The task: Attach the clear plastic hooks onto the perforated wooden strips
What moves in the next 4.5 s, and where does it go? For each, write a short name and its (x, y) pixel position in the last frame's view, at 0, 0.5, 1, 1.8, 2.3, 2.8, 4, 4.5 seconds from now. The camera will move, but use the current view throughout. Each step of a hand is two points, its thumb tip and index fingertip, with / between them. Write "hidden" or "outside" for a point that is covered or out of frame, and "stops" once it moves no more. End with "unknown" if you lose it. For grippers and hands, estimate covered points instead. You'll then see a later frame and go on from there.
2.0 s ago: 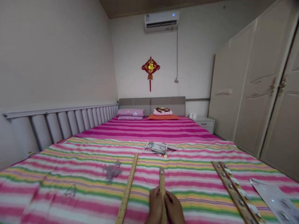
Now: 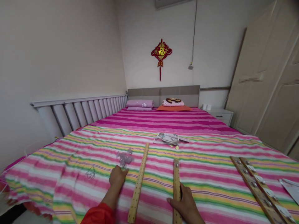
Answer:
clear plastic adhesive hook: hidden hidden (135, 171) (172, 211) (179, 191) (180, 198) (177, 176) (176, 174)
right hand: (171, 196)/(174, 184) (171, 196)/(174, 186) (177, 187)/(176, 184) (176, 204)/(172, 205) (183, 194)/(182, 196) (183, 201)/(180, 183) (181, 180)/(182, 185) (180, 174)/(181, 180)

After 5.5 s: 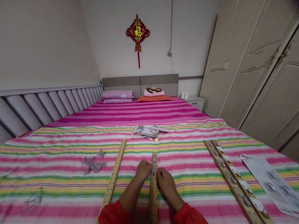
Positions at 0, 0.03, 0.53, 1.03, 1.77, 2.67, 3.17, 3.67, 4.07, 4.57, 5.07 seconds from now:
perforated wooden strip: (154, 189) (154, 189) (153, 189) (157, 192) (158, 195) (158, 192) (157, 192) (157, 190) (158, 196) (157, 197) (154, 203)
clear plastic adhesive hook: hidden hidden hidden hidden hidden hidden hidden (87, 165) (86, 170) (85, 170) (86, 176)
right hand: (158, 170)/(158, 176) (158, 170)/(158, 176) (156, 171)/(152, 167) (156, 171)/(153, 170) (157, 174)/(154, 166) (160, 175)/(160, 169) (160, 174)/(160, 170) (160, 174)/(160, 170) (160, 174)/(160, 170) (161, 172)/(162, 173) (110, 173)/(108, 182)

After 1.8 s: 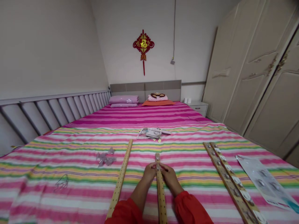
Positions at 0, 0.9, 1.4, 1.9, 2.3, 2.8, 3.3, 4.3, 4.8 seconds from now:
perforated wooden strip: (160, 188) (160, 184) (159, 183) (159, 181) (160, 185) (159, 185) stops
clear plastic adhesive hook: hidden hidden hidden (102, 158) (102, 162) (101, 162) (102, 166) (115, 167) (149, 183)
left hand: (161, 169)/(160, 163) (129, 168)/(130, 166) (109, 166)/(110, 166) (107, 163)/(108, 164) (104, 163)/(103, 166) (101, 164)/(101, 167) (103, 167)/(102, 169) (113, 173)/(111, 170) (146, 188)/(143, 188)
right hand: (160, 168)/(157, 163) (163, 169)/(162, 165) (163, 168)/(162, 166) (163, 168)/(162, 166) (162, 168)/(162, 166) (163, 167)/(164, 168) (121, 164)/(120, 171) (118, 169)/(121, 173) (150, 184)/(153, 191)

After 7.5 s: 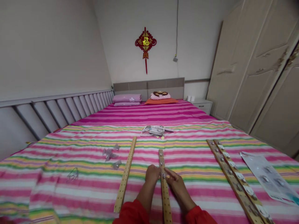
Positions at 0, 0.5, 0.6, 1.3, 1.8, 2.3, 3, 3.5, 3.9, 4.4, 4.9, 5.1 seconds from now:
clear plastic adhesive hook: (117, 164) (117, 164) (117, 164) (117, 164) (116, 165) (109, 158) (137, 179) (155, 192) (160, 201) (160, 210) (167, 200) (167, 196)
left hand: (161, 170)/(158, 172) (162, 169)/(159, 173) (158, 169)/(156, 173) (116, 169)/(121, 167) (115, 170)/(115, 170) (109, 159)/(107, 160) (133, 178)/(131, 173) (151, 188)/(147, 184) (161, 196)/(155, 190) (161, 207)/(163, 207) (164, 195)/(161, 201) (165, 190)/(162, 195)
right hand: (168, 179)/(164, 169) (165, 178)/(163, 170) (166, 178)/(163, 170) (167, 176)/(166, 169) (167, 176)/(167, 171) (167, 176)/(167, 170) (157, 189)/(160, 191) (158, 199)/(160, 202) (165, 198)/(167, 204) (166, 203)/(169, 212) (172, 190)/(173, 198) (171, 189)/(174, 199)

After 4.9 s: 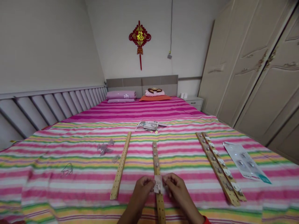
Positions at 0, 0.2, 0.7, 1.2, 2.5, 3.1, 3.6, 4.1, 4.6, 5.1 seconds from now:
perforated wooden strip: (158, 176) (158, 176) (158, 176) (158, 176) (158, 176) (155, 171) (154, 169) (155, 177) stops
clear plastic adhesive hook: (158, 184) (158, 181) (158, 177) stops
clear plastic adhesive hook: (116, 159) (116, 159) (116, 159) (116, 159) (116, 159) (116, 159) (116, 158) (135, 170) (151, 182) (149, 183)
left hand: (156, 180)/(153, 186) (157, 176)/(154, 181) (156, 175)/(154, 176) (155, 174)/(153, 176) (155, 172)/(152, 175) (129, 162)/(129, 165) (115, 159)/(114, 161) (126, 175)/(131, 173) (141, 190)/(147, 188) (141, 190)/(146, 191)
right hand: (163, 175)/(164, 182) (162, 175)/(164, 183) (161, 173)/(164, 178) (161, 173)/(164, 178) (160, 171)/(164, 177) (161, 171)/(165, 178) (161, 170)/(165, 178) (162, 170)/(166, 178) (162, 178)/(159, 179) (161, 184)/(161, 189)

